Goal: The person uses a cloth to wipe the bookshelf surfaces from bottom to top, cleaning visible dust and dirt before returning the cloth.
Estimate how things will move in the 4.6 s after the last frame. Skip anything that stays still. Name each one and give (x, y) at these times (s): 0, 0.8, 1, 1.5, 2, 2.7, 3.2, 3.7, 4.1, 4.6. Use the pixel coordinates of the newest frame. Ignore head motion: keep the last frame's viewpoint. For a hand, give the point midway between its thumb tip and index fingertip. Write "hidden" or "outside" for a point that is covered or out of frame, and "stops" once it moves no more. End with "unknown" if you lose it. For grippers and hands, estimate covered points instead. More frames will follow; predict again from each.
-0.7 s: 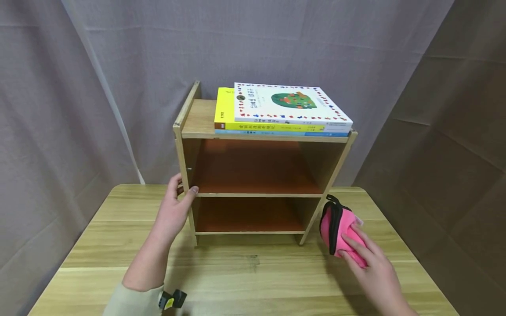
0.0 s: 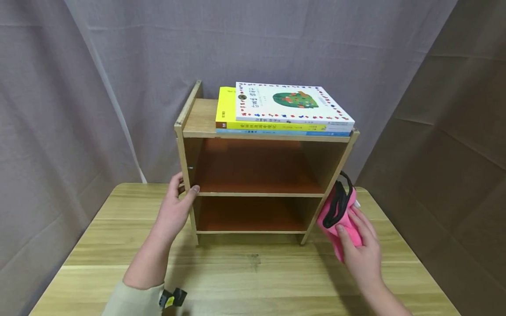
pink cloth with black trim: (340, 215) (326, 206) (327, 203) (325, 201) (323, 207) (319, 216) (318, 218) (318, 217) (321, 216) (323, 216)
left hand: (205, 179) (205, 179) (205, 179) (205, 179) (205, 179) (205, 179) (204, 177) (196, 166) (186, 126) (196, 114)
right hand: (349, 219) (326, 210) (325, 208) (323, 206) (320, 212) (317, 219) (319, 221) (318, 219) (324, 218) (327, 216)

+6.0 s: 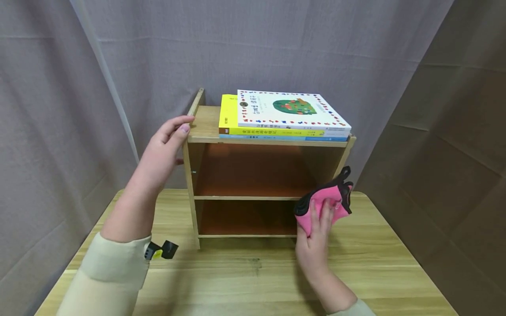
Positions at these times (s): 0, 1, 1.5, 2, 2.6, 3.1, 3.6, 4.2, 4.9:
pink cloth with black trim: (323, 204) (319, 204) (317, 204) (311, 203) (307, 202) (303, 201) (294, 201) (277, 199) (264, 197)
right hand: (315, 209) (302, 212) (298, 212) (290, 213) unknown

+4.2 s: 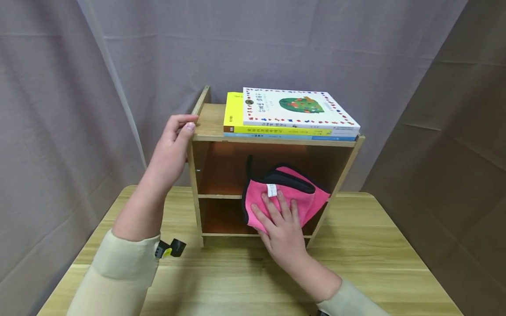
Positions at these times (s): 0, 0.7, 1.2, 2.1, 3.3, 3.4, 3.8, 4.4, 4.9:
pink cloth with black trim: (281, 198) (268, 197) (260, 196) (246, 195) (228, 197) (227, 197) (223, 200) (220, 207) (217, 215)
right hand: (262, 216) (248, 216) unknown

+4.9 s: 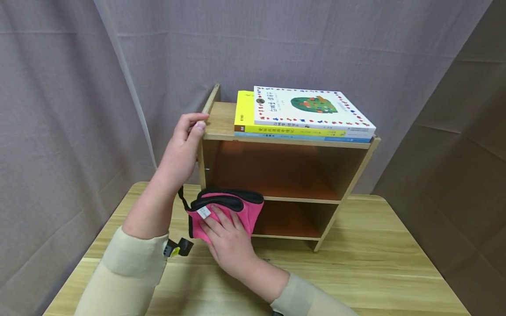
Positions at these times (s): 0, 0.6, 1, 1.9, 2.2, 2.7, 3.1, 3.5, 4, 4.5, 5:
pink cloth with black trim: (225, 214) (225, 220) (227, 223) (228, 223) (228, 223) (228, 223) (227, 223) (226, 226) (229, 228) (234, 236) (241, 240)
right hand: (211, 229) (214, 235) (216, 238) (224, 238) (226, 236) (227, 236) (229, 235) (233, 236) (241, 236) (247, 243) (256, 247)

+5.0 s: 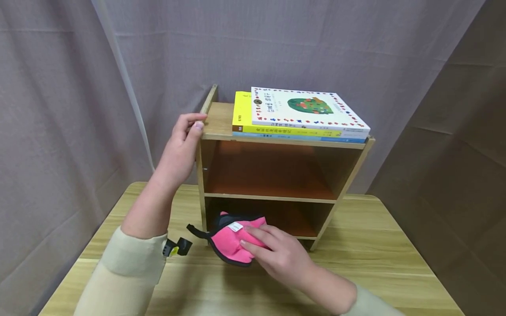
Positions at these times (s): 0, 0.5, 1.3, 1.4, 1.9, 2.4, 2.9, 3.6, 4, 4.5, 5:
pink cloth with black trim: (239, 239) (249, 225) (281, 186) (284, 182) (292, 176) (305, 168) (310, 163) (317, 166) (318, 169) (315, 167) (316, 171)
right hand: (253, 246) (267, 237) (295, 202) (299, 197) (307, 192) (319, 180) (329, 172) (333, 172) (334, 172) (323, 174) (318, 180)

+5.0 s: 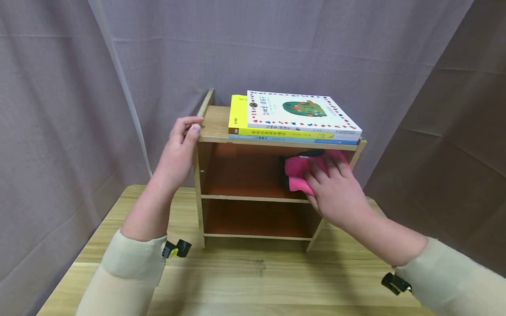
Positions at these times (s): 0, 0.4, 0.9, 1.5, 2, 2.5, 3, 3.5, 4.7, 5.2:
pink cloth with black trim: (311, 172) (306, 177) (300, 181) (300, 182) (294, 182) (288, 181) (279, 181) (272, 181) (246, 181) (236, 181)
right hand: (313, 181) (306, 189) (298, 195) (294, 194) (288, 192) (281, 191) (273, 192) (265, 191) (239, 192) (227, 192)

